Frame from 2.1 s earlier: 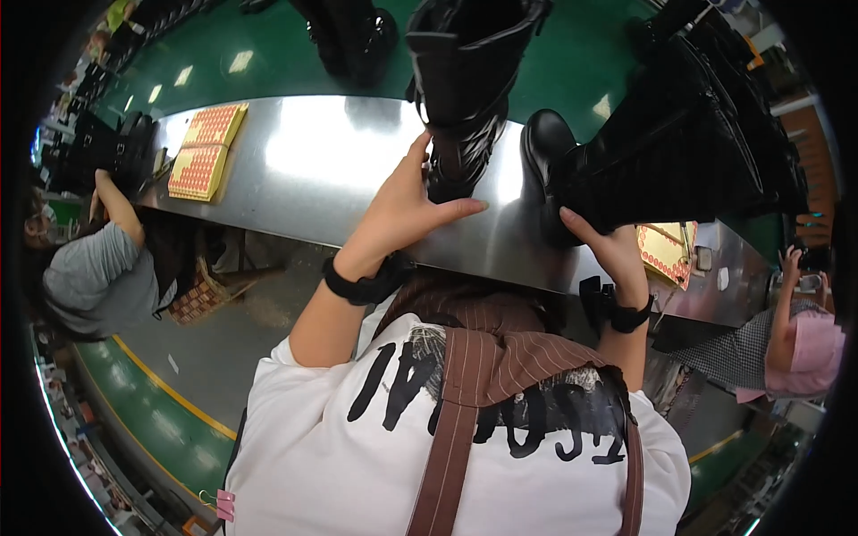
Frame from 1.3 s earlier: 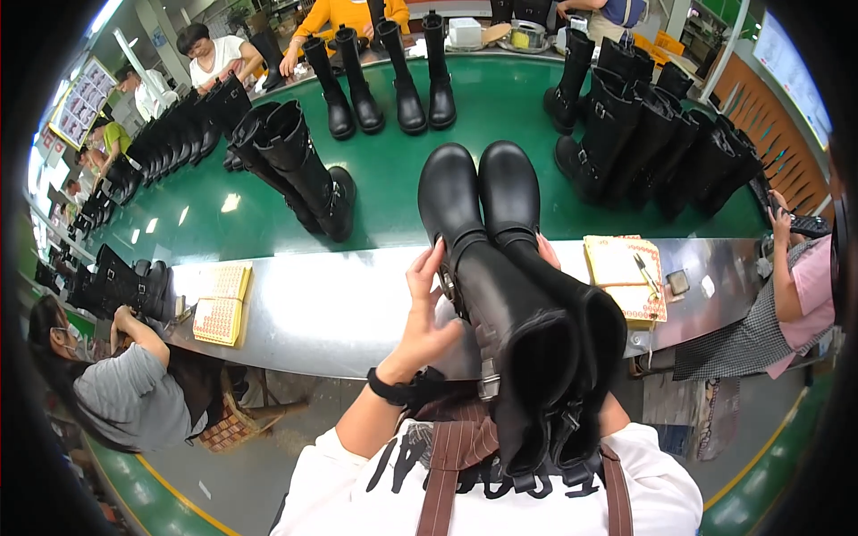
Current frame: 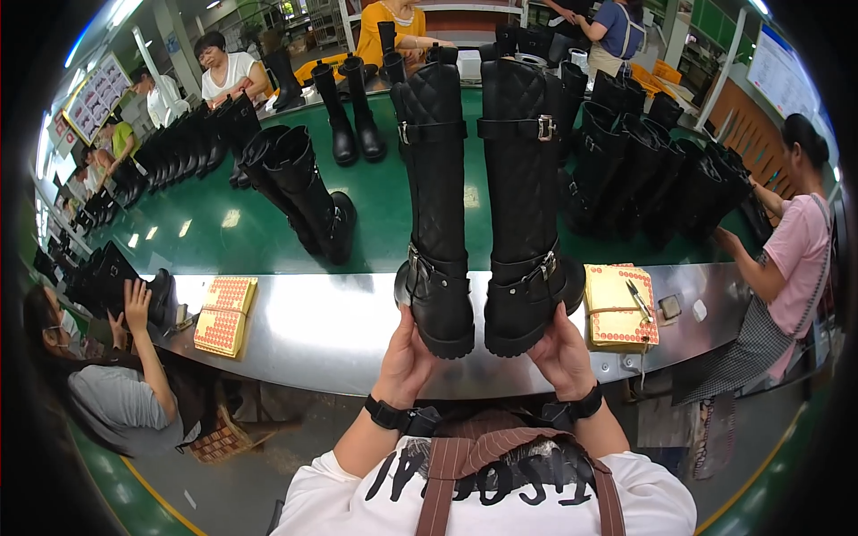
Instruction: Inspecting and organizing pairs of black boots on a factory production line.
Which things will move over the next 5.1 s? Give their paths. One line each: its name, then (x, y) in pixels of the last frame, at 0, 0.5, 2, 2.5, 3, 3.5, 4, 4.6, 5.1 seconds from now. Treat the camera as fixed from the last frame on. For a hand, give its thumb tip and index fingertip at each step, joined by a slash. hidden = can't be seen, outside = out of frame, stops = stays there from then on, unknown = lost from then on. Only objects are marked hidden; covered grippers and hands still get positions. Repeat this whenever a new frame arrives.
black buckled tall boot: (436, 214) (441, 230) (541, 247) (495, 211) (477, 75) (514, 103) stops
black buckled tall boot: (523, 214) (519, 229) (590, 287) (545, 209) (494, 79) (478, 104) stops
black quilted tall boot: (597, 174) (597, 174) (597, 174) (597, 174) (597, 174) (597, 174) (597, 174) (575, 161) (494, 260)
black quilted tall boot: (630, 185) (630, 185) (630, 185) (630, 185) (630, 185) (630, 185) (630, 185) (605, 185) (604, 260)
left hand: (400, 304)/(433, 289) (402, 303)/(435, 287) (492, 341)/(470, 264) (393, 257)/(399, 249) (368, 273)/(374, 272) (371, 271)/(378, 270) (368, 263)/(375, 260) (399, 267)/(401, 262) (527, 321)/(485, 261)
right hand: (562, 303)/(532, 289) (559, 299)/(530, 285) (554, 361)/(550, 297) (525, 267)/(534, 243) (477, 118)/(507, 102) (473, 190)/(482, 173) (569, 176)/(582, 132) (588, 146)/(604, 127) (578, 350)/(634, 308)

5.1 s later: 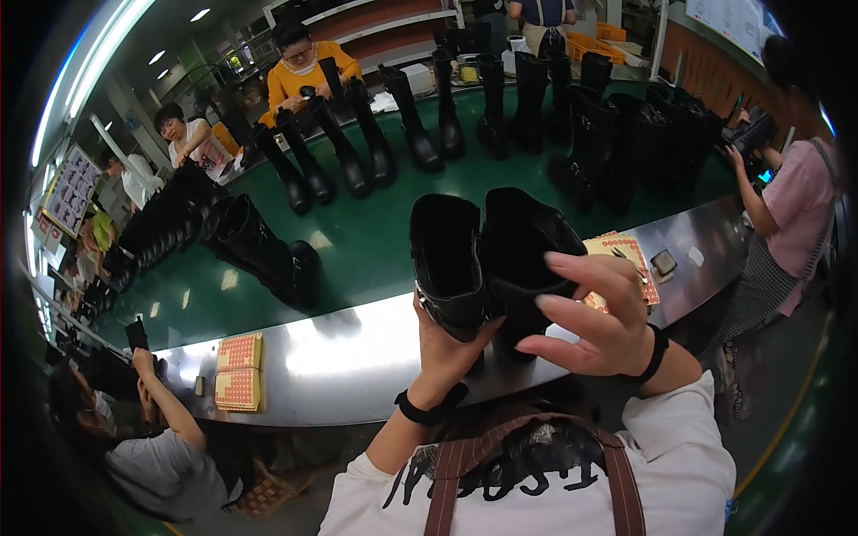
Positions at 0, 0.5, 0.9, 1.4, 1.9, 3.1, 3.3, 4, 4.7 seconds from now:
black quilted tall boot: (449, 275) (409, 288) (398, 292) (404, 325) (415, 356) (411, 300) (392, 303) (401, 296) (416, 290)
black quilted tall boot: (526, 261) (531, 257) (590, 258) (569, 260) stops
left hand: (495, 323)/(442, 277) (440, 332)/(426, 304) (395, 363)/(258, 318) (428, 421)/(436, 378) (408, 467)/(425, 438) (450, 368)/(441, 351) (454, 364)/(438, 347) (454, 363)/(427, 341) (393, 277)/(383, 261)
right hand: (527, 349)/(559, 305) (534, 300)/(537, 284) (589, 283)/(613, 265) (477, 323)/(471, 273) (453, 296)/(448, 293) (452, 341)/(463, 364) (450, 329)/(459, 352) (620, 279)/(632, 273) (425, 296)/(436, 309)

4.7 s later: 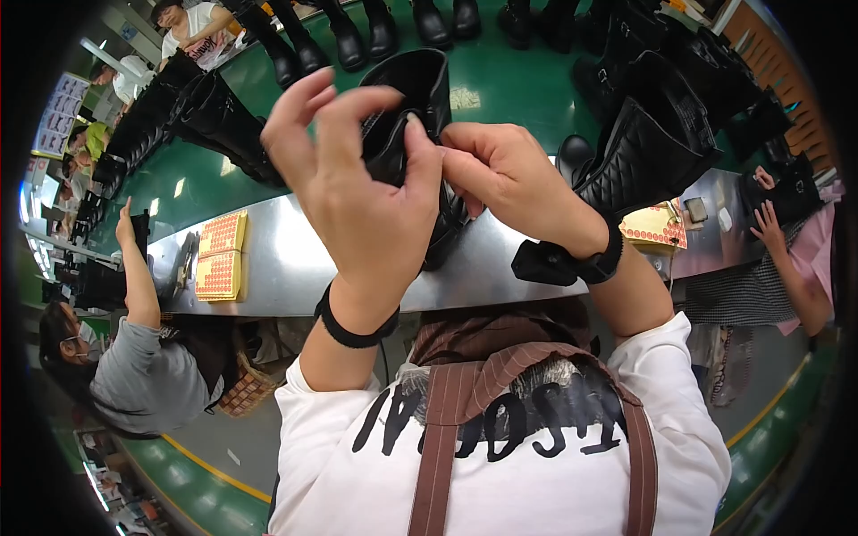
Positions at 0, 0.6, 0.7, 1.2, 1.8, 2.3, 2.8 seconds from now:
black quilted tall boot: (422, 154) (400, 158) (397, 156) (341, 182) (347, 176) stops
black quilted tall boot: (637, 147) (637, 147) (637, 147) (637, 147) (637, 179) (631, 174) (620, 184)
left hand: (394, 130)/(382, 105) (458, 240)/(404, 184) (452, 235)/(422, 200) (377, 229)/(326, 219) (559, 248)/(551, 239) (577, 234)/(573, 256) (457, 300)/(443, 306)
right hand: (433, 163)/(445, 184) (440, 159)/(448, 197) (439, 152)/(450, 197) (658, 213)/(707, 156) (680, 189)/(745, 145) (580, 256)/(583, 228) (577, 266)/(579, 231)

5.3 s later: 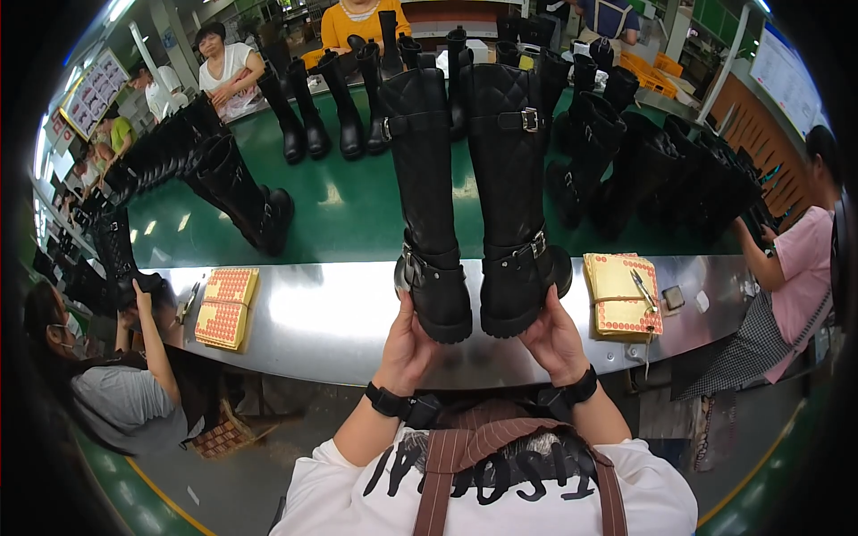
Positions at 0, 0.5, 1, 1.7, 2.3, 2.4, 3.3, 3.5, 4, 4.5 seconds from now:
black quilted tall boot: (429, 208) (442, 208) (473, 264) (462, 192) (466, 229) (464, 256) (482, 254) (478, 251) (477, 232) (475, 187)
black quilted tall boot: (512, 208) (512, 207) (548, 316) (451, 272) (456, 298) (446, 329) (461, 327) (456, 327) (455, 302) (465, 274)
pair of black tall boots: hidden hidden (516, 93) (516, 93) (516, 93) (516, 93) (485, 117) (433, 114) (373, 138) (373, 138)
left hand: (401, 291)/(431, 277) (406, 290)/(440, 278) (420, 293)/(450, 281) (458, 317)/(448, 270) (459, 320)/(443, 275) (449, 326)/(436, 284) (447, 320)/(436, 276) (450, 318)/(436, 272) (460, 321)/(437, 259) (473, 322)/(451, 257)
right hand: (553, 284)/(521, 274) (551, 288)/(514, 280) (509, 388)/(480, 341) (476, 335)/(467, 297) (484, 87)/(490, 52) (489, 77)/(503, 47) (477, 64)/(490, 52) (434, 64)/(450, 52) (385, 89)/(394, 64) (516, 305)/(493, 241)

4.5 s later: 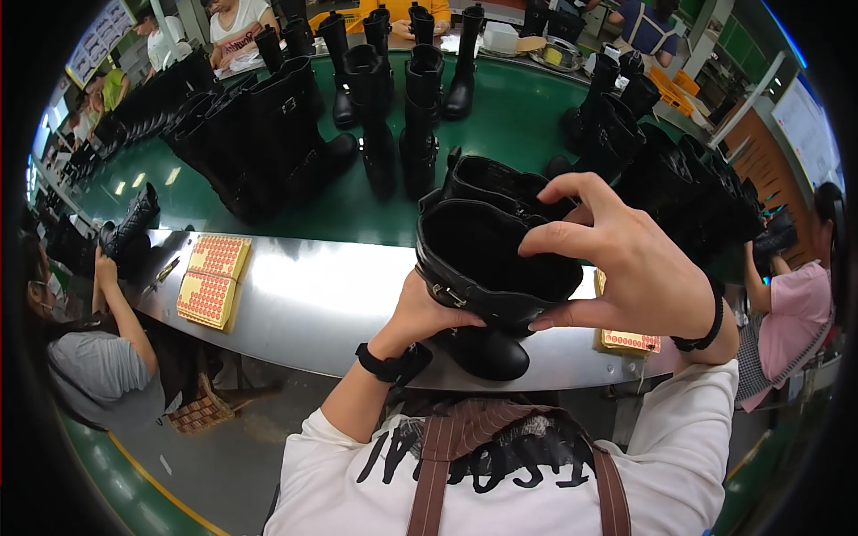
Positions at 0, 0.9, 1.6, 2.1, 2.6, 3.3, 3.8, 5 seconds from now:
black quilted tall boot: (503, 185) (528, 82) (514, 77) stops
black quilted tall boot: (489, 281) (500, 77) (484, 64) stops
left hand: (483, 326)/(465, 254) (372, 243)/(393, 242) (382, 246)/(395, 247) (383, 253)/(395, 253) (384, 254)/(395, 253) (389, 255)/(399, 254) (390, 255)/(400, 256) (393, 247)/(404, 249)
right hand: (549, 328)/(536, 260) (512, 54)/(528, 52) (495, 87)/(495, 87) (439, 125)/(465, 112) (439, 134)/(462, 113) (436, 136)/(457, 113) (436, 136)/(455, 113) (451, 112)/(462, 116)

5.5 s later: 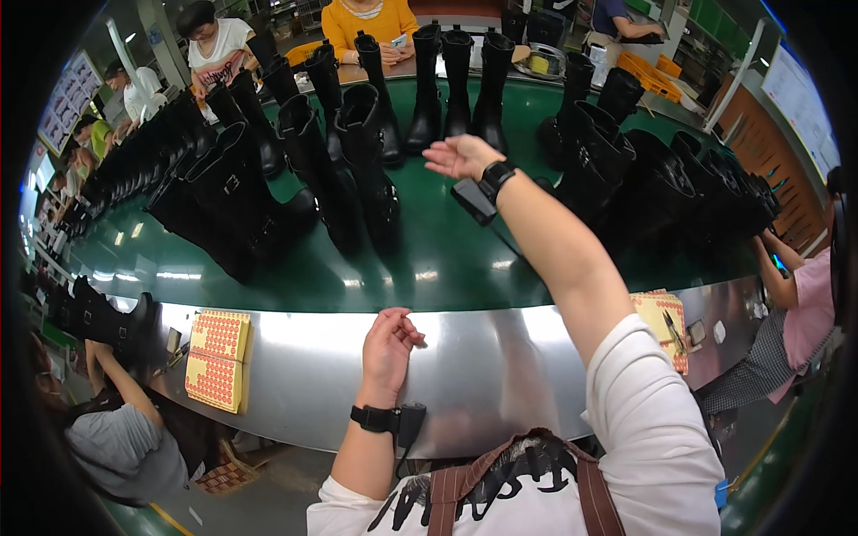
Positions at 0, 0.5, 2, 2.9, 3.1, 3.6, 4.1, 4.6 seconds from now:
pair of black quilted boots: (593, 96) (593, 96) (593, 96) (591, 105) (595, 105) (601, 11) (601, 192) (606, 358)
left hand: (394, 314)/(405, 314) (403, 327)/(413, 325) (394, 311)/(404, 311) (397, 314)/(406, 315) (399, 313)/(409, 313) (399, 307)/(410, 306) (396, 297)/(404, 296) (596, 436)/(536, 345)
right hand: (446, 138)/(435, 145) (435, 136)/(429, 145) (590, 43)/(603, 30) (567, 87)/(592, 79) (586, 85)/(604, 83) outside unknown

